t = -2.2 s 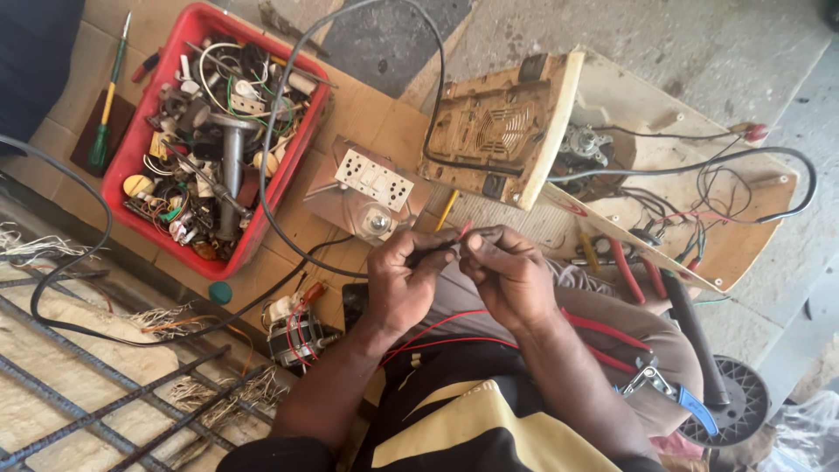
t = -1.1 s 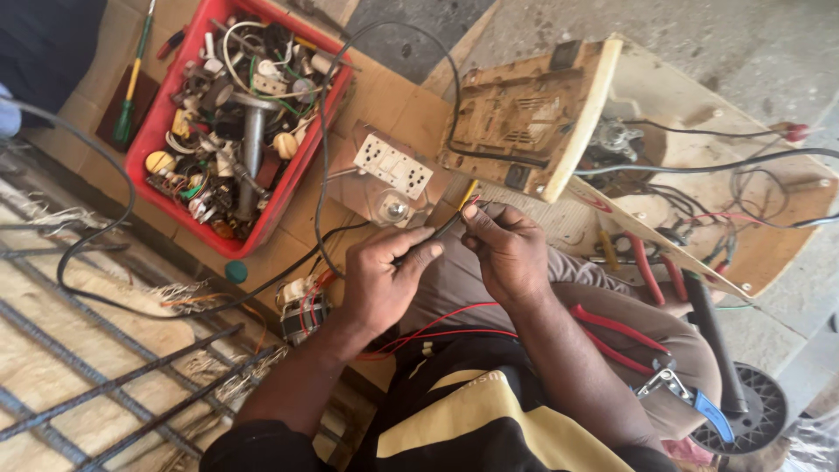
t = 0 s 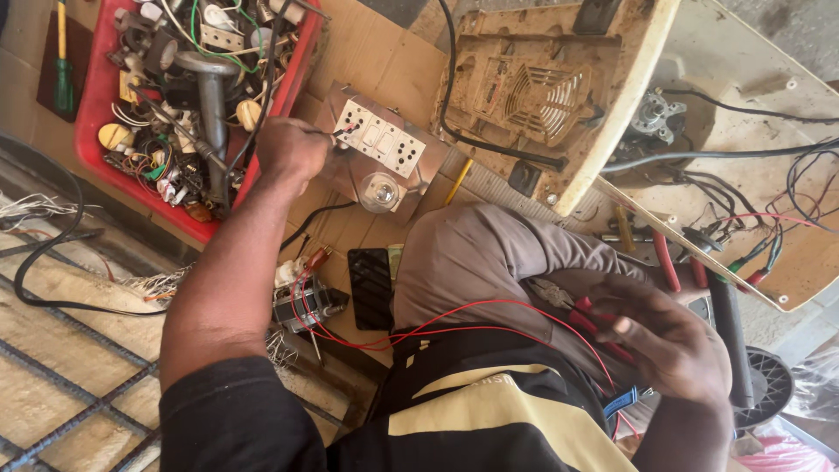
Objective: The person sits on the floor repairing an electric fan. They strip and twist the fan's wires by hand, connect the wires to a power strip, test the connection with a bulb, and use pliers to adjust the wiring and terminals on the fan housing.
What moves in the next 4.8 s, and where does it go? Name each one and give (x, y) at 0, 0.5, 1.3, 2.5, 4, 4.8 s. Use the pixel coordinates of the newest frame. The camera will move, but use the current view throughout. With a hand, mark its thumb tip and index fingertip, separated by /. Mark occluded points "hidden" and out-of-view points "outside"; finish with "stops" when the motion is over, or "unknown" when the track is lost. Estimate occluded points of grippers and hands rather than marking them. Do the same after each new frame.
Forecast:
black power cord: (273, 52) (271, 50) (270, 51) (272, 37) outside outside
red-handled combination pliers: (678, 258) (678, 258) (678, 258) hidden (645, 241) (664, 227)
left hand: (329, 138)/(325, 138) (325, 140)/(318, 139) (325, 133)/(306, 126) (326, 127)/(322, 123) (295, 125)/(289, 119) (317, 126)/(310, 129)
right hand: (624, 324)/(608, 285) (659, 349)/(649, 305) (664, 361)/(652, 319) (697, 254)/(672, 231) (625, 269)/(635, 259) (655, 256)/(668, 257)

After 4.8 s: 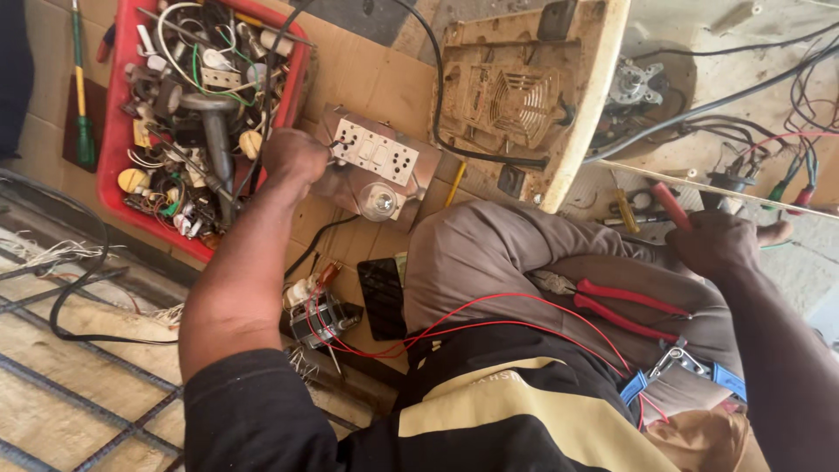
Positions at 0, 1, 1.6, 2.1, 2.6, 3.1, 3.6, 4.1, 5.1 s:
black power cord: (288, 24) outside stops
red-handled combination pliers: (674, 207) (695, 327) (640, 294) (635, 285) (638, 289) (616, 292) (618, 298) (622, 292) (612, 289)
left hand: (319, 149)/(313, 152) (309, 157)/(300, 154) (302, 157)/(297, 153) stops
right hand: (668, 237)/(683, 237) (652, 378)/(657, 350) (613, 382)/(622, 343) (607, 373)/(609, 324) (610, 377)/(618, 322) (575, 360)/(594, 349) (588, 374)/(606, 360) (590, 383)/(606, 357) (572, 348)/(574, 332)

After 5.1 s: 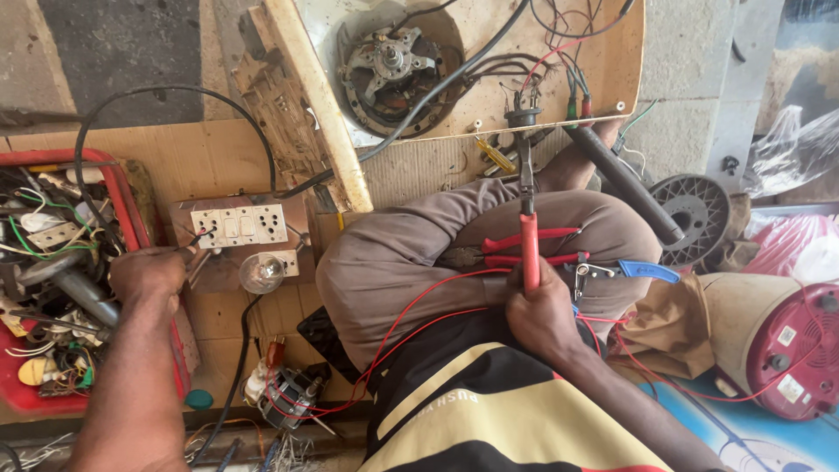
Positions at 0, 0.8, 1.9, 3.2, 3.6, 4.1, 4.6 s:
black power cord: (136, 89) (136, 94) (130, 95) (98, 189) (93, 149) (114, 74) (123, 21)
red-handled combination pliers: (528, 220) (541, 218) (539, 231) (547, 215) (547, 211) (548, 240) (571, 323)
left hand: (194, 249)/(181, 251) (196, 252)/(186, 252) (197, 249)/(185, 250) (205, 240)/(196, 242) (203, 238)/(196, 240) (87, 312)/(86, 310) (403, 265)/(407, 244)
right hand: (519, 293)/(514, 278) (538, 298)/(525, 288) (559, 311)/(557, 302) (554, 303)/(560, 284) (555, 306)/(554, 288) (591, 321)/(554, 297) (621, 373)/(603, 354)

